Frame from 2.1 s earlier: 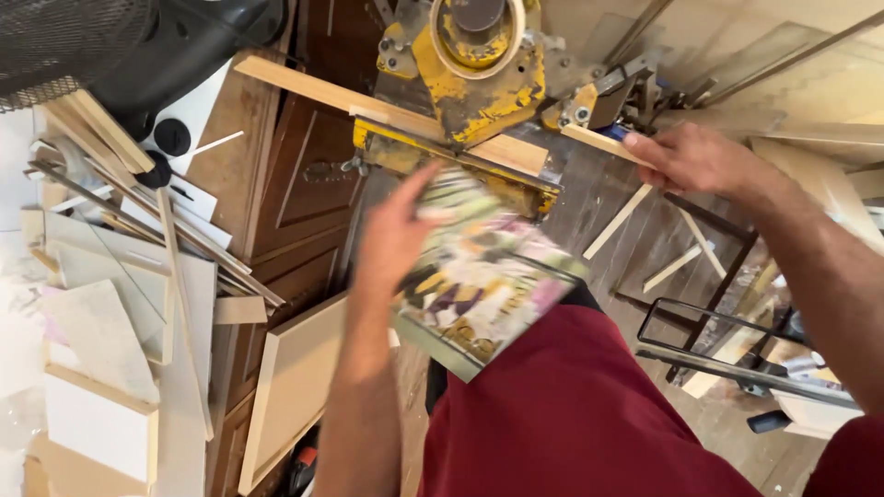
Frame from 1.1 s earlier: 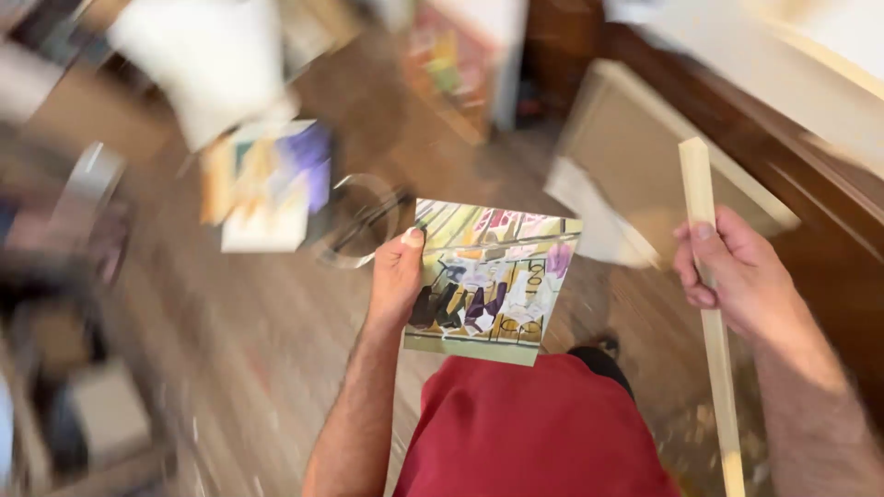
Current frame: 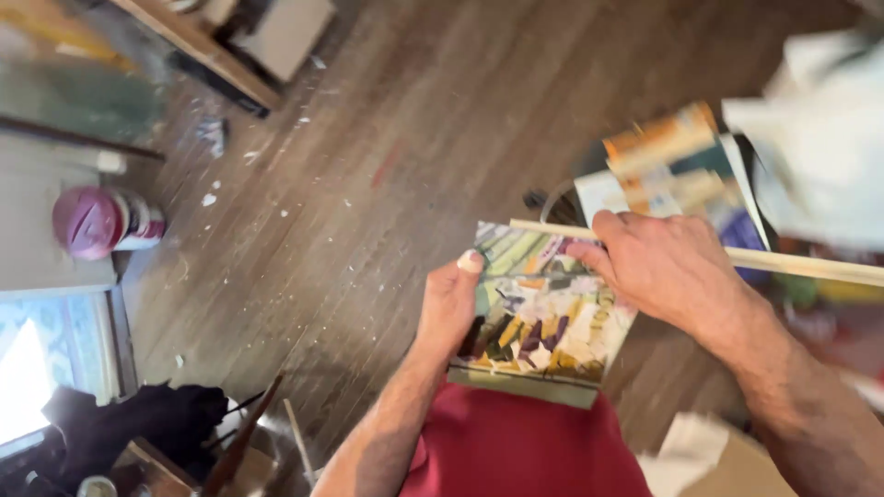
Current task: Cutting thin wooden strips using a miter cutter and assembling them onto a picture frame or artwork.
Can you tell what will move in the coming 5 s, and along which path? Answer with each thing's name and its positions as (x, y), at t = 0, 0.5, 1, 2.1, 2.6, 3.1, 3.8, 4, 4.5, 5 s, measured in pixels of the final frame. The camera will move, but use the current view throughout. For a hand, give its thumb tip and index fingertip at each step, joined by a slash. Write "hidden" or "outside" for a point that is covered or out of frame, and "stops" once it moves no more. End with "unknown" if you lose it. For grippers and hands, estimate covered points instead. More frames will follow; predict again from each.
small painting with purple and yellow figures: (541, 315) (342, 90) outside outside outside outside outside outside stops
long thin wooden strip: (739, 257) outside outside outside outside outside outside outside outside outside
left hand: (475, 253)/(471, 289) (250, 54)/(263, 92) outside outside outside outside outside outside outside outside
right hand: (573, 250)/(616, 235) outside outside outside outside outside outside outside outside outside

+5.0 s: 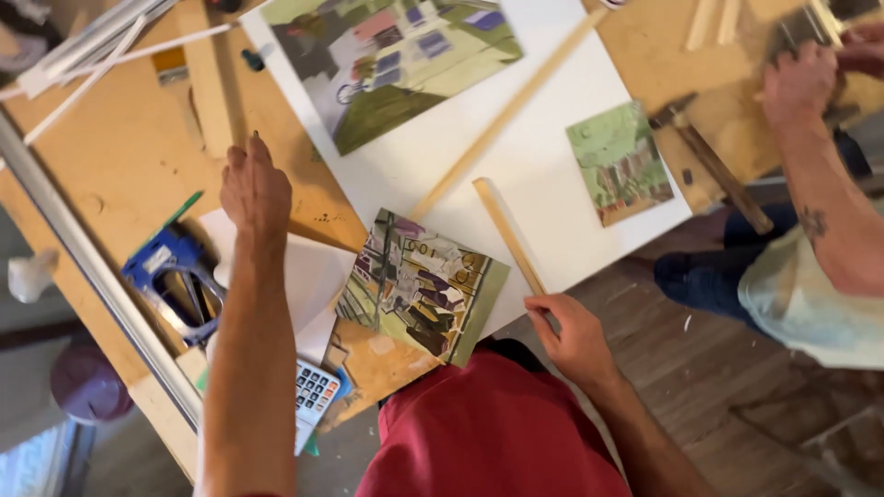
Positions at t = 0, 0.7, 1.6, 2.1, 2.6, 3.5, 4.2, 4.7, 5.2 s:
short blue pencil: (256, 138) (443, 314) (466, 282) (480, 264) (450, 448) outside outside outside outside
left hand: (270, 174)/(264, 160) (441, 338)/(459, 320) unknown
right hand: (530, 313)/(523, 303) (495, 315)/(488, 299) outside unknown

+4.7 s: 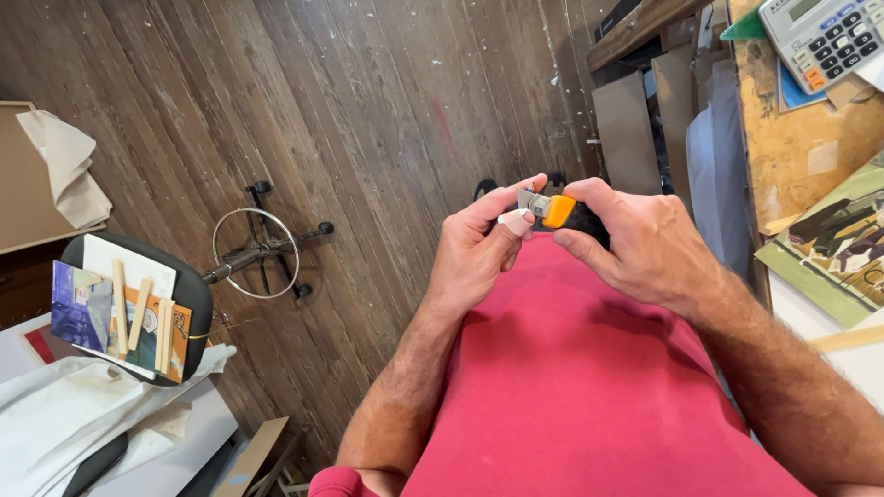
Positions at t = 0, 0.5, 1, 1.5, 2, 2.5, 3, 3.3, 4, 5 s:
short blue pencil: (526, 202) (520, 207) (501, 199) (505, 202) (503, 199) (496, 198) (499, 205) (504, 205) (495, 206) (483, 200)
orange and black utility knife: (575, 215) (566, 216) (585, 159) (558, 207) (553, 202) (596, 111) (555, 210) (556, 213) (548, 210) (581, 145)
left hand: (528, 215)/(537, 182) (518, 214)/(529, 184) (506, 206)/(517, 177) (508, 210)/(520, 174) (503, 206)/(518, 173) (497, 211)/(509, 179) (503, 216)/(508, 181) (505, 218)/(514, 182) (499, 217)/(507, 186) (477, 209)/(493, 195)
right hand: (559, 229)/(563, 195) (549, 232)/(557, 199) (565, 183)/(589, 151) (550, 225)/(559, 190) (545, 222)/(564, 188) (575, 136)/(609, 112) (548, 228)/(558, 194) (549, 231)/(563, 196) (535, 228)/(560, 195) (568, 158)/(590, 135)

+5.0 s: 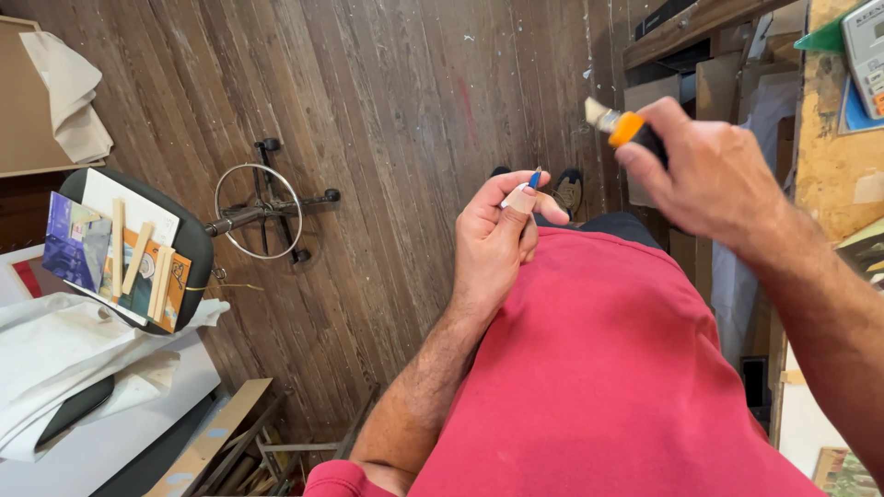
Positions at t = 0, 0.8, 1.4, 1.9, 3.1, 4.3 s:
short blue pencil: (535, 181) (544, 182) (525, 193) (544, 182) (541, 186) (541, 203)
orange and black utility knife: (639, 137) (593, 198) (695, 86) (601, 198) (598, 204) (607, 203)
left hand: (527, 190)/(544, 177) (543, 199)/(565, 177) (533, 202)/(549, 184) (545, 202)/(566, 170) (540, 207)/(561, 179) (555, 215)/(555, 178)
right hand: (624, 149)/(650, 128) (576, 218)/(607, 186) (666, 106)/(709, 85) (594, 214)/(609, 178) (589, 221)/(603, 178) (597, 219)/(611, 176)

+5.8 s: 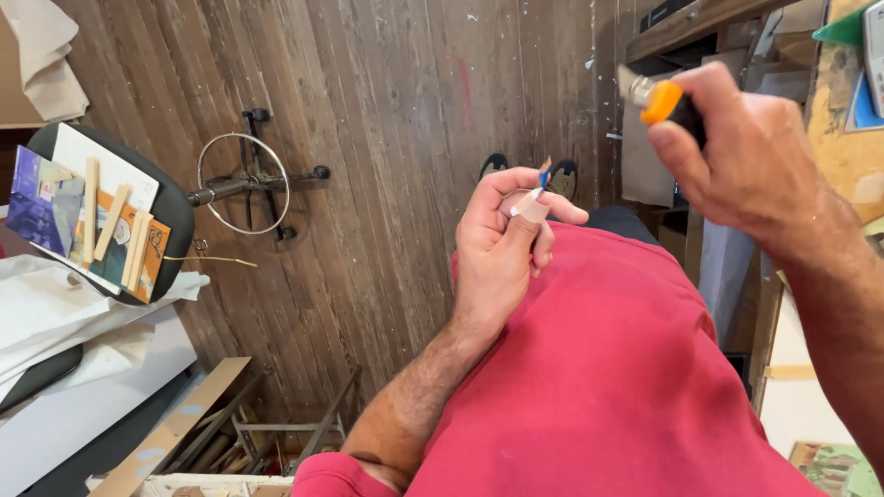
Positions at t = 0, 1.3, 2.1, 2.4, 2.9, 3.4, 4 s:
short blue pencil: (543, 179) (531, 189) (545, 191) stops
orange and black utility knife: (675, 110) (722, 48) (613, 196) (608, 196) (713, 88) (615, 198) (726, 70)
left hand: (540, 198)/(544, 180) (531, 212)/(546, 186) (551, 206)/(557, 188) (544, 208)/(553, 187) (538, 205)/(560, 188) (541, 202)/(570, 192) (536, 206)/(562, 203)
right hand: (656, 124)/(682, 90) (694, 69)/(738, 48) (601, 214)/(616, 168) (595, 213)/(615, 171) (683, 106)/(717, 75) (603, 215)/(620, 167) (699, 100)/(741, 73)

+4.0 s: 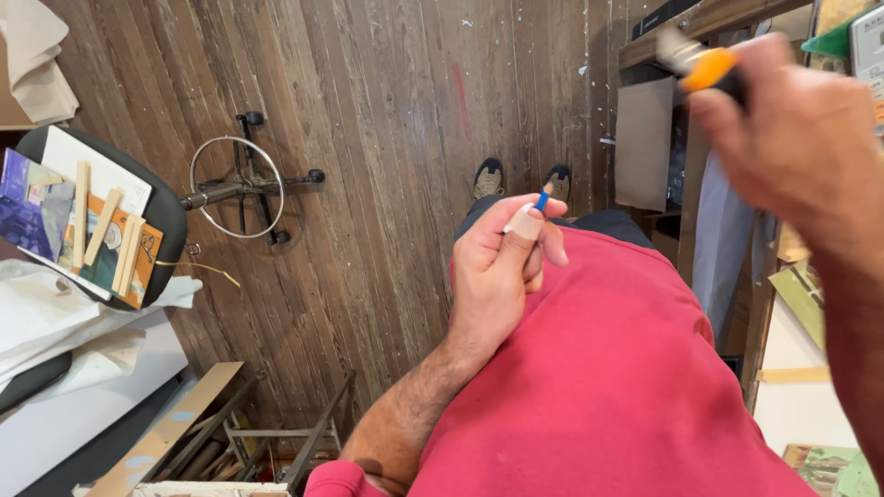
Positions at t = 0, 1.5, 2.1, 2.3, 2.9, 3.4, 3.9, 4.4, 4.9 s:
short blue pencil: (543, 202) (553, 194) (554, 199) (555, 198) (556, 199) (558, 207) (560, 212) (563, 189) (648, 170)
orange and black utility knife: (721, 77) (705, 125) (622, 206) (623, 202) (689, 117) (625, 207) (645, 165) (658, 170) (633, 260)
left hand: (536, 211)/(562, 209) (543, 205)/(569, 199) (558, 213)/(562, 201) (554, 214)/(556, 203) (549, 214)/(562, 204) (547, 203)/(578, 203) (550, 207)/(579, 217) (556, 200)/(569, 198) (649, 168)/(659, 170)
right hand: (695, 106)/(735, 80) (675, 138)/(715, 104) (609, 226)/(629, 179) (608, 223)/(629, 176) (665, 131)/(705, 99) (615, 225)/(628, 175) (633, 181)/(659, 139) (644, 179)/(663, 167) (624, 270)/(645, 246)

